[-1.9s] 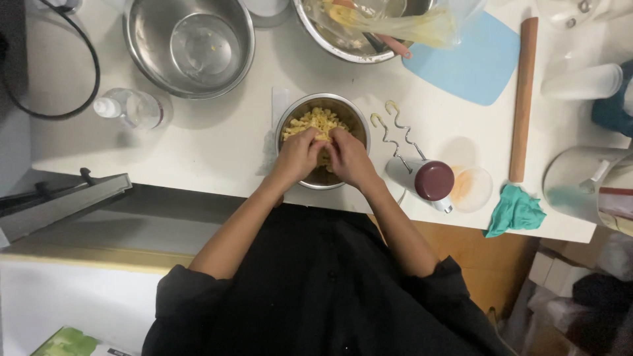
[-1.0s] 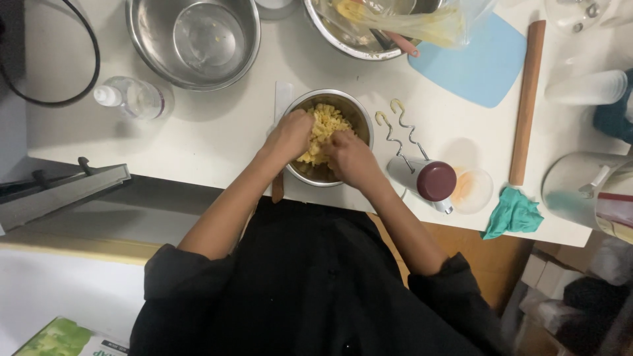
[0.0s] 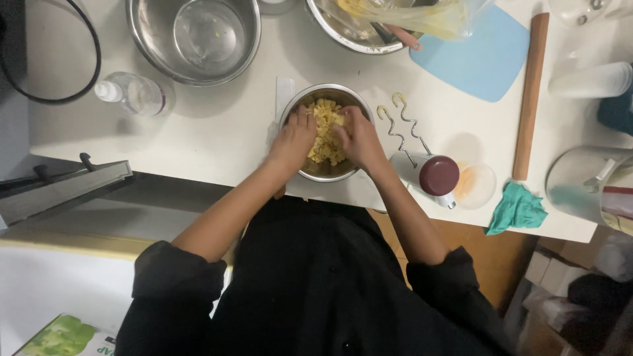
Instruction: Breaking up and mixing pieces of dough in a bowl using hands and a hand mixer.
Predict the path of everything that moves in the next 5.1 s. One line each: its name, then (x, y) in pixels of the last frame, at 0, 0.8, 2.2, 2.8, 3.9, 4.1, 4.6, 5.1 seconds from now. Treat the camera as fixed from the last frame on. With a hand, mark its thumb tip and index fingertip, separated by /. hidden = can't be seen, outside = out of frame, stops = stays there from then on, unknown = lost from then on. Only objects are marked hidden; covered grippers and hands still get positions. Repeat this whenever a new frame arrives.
left hand: (304, 138)/(309, 117) (306, 138)/(308, 126) (320, 130)/(311, 131) (310, 136)/(314, 130) (313, 140)/(312, 129) (306, 141)/(309, 133) (300, 149)/(301, 144) (309, 137)/(310, 132)
right hand: (340, 123)/(341, 113) (327, 141)/(321, 111) (341, 133)/(349, 131) (334, 143)/(333, 127) (336, 149)/(340, 128) (332, 143)/(332, 129) (337, 140)/(339, 135) (333, 134)/(340, 136)

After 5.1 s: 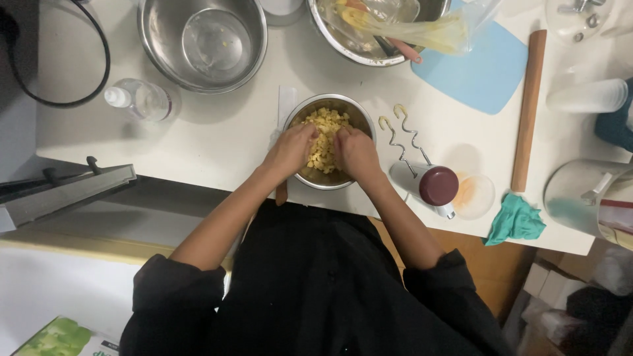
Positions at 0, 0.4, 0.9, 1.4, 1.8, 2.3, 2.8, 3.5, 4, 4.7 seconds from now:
left hand: (311, 140)/(312, 135) (315, 136)/(312, 131) (318, 121)/(313, 126) (307, 131)/(308, 132) (306, 133)/(307, 134) (303, 141)/(302, 131) (306, 142)/(304, 137) (315, 138)/(316, 133) (312, 143)/(316, 134) (317, 146)/(313, 143)
right hand: (334, 137)/(342, 140) (333, 143)/(328, 130) (327, 131)/(337, 133) (340, 132)/(336, 127) (336, 134)/(342, 133) (326, 147)/(322, 117) (330, 151)/(333, 127) (338, 146)/(334, 134) (331, 148)/(331, 119) (332, 134)/(343, 134)

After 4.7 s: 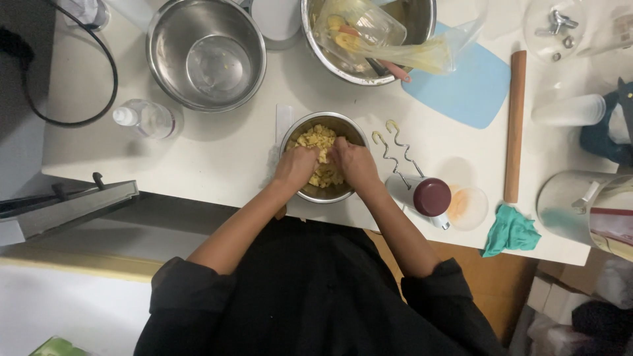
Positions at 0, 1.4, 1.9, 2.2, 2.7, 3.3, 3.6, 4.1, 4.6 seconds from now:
left hand: (315, 161)/(312, 158) (323, 155)/(315, 151) (319, 151)/(323, 145) (325, 149)/(321, 150) (316, 165)/(316, 146) (324, 152)/(321, 155) (320, 155)/(324, 147) (326, 157)/(319, 152) (326, 157)/(321, 162)

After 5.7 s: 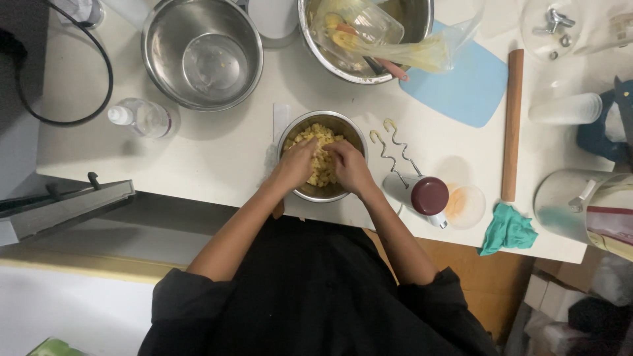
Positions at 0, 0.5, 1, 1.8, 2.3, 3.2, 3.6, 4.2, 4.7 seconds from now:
left hand: (311, 154)/(316, 143) (327, 160)/(319, 158) (314, 153)/(316, 151) (312, 159)/(309, 156) (319, 155)/(319, 149) (318, 154)/(317, 146) (316, 153)/(311, 151) (312, 151)/(313, 142) (320, 148)/(312, 157)
right hand: (333, 152)/(328, 148) (322, 163)/(323, 155) (330, 161)/(328, 154) (332, 163)/(330, 153) (321, 160)/(328, 156) (322, 165)/(320, 155) (332, 159)/(334, 153) (332, 162)/(328, 150) (328, 154)/(329, 147)

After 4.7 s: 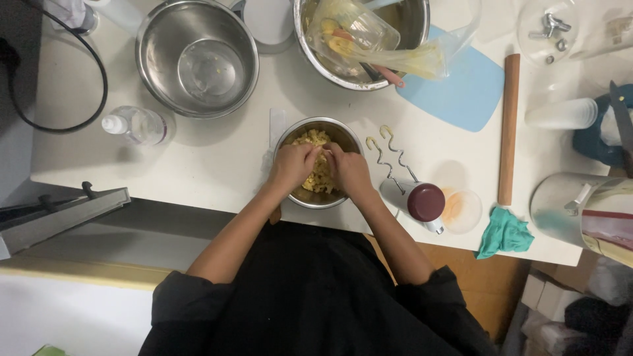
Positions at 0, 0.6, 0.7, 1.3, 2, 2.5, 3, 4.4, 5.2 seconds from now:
white and maroon hand mixer: (416, 200) (416, 200) (416, 200) (416, 200) (416, 200) (416, 200) (416, 200) (423, 199) (390, 213)
left hand: (319, 148)/(311, 156) (319, 158)/(312, 159) (319, 156)/(311, 157) (324, 163)/(317, 161) (316, 170)/(318, 142) (313, 162)/(318, 149) (315, 164)/(320, 140) (315, 167)/(311, 167) (313, 170)/(315, 167)
right hand: (327, 153)/(328, 147) (332, 158)/(330, 151) (332, 157)/(329, 150) (328, 164)/(329, 159) (332, 184)/(338, 153) (327, 177)/(332, 151) (336, 171)/(335, 139) (425, 221)/(434, 216) (421, 246)/(422, 236)

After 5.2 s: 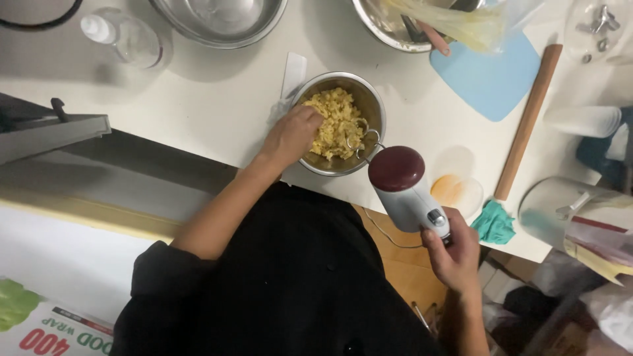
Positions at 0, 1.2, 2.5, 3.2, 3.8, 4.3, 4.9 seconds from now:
white and maroon hand mixer: (402, 188) (373, 151) (377, 175) (402, 164) (394, 140) (362, 133) (364, 172)
yellow dough pieces: (333, 124) (322, 120) (326, 120) (333, 117) (331, 115) (320, 118) (332, 113)
left hand: (316, 128)/(318, 125) (299, 105)/(299, 83) stops
right hand: (427, 227)/(429, 216) (402, 172)/(387, 161) (400, 197)/(389, 187) (434, 179)/(423, 171) (424, 152)/(414, 144) (384, 150)/(376, 143) (388, 197)/(380, 188)

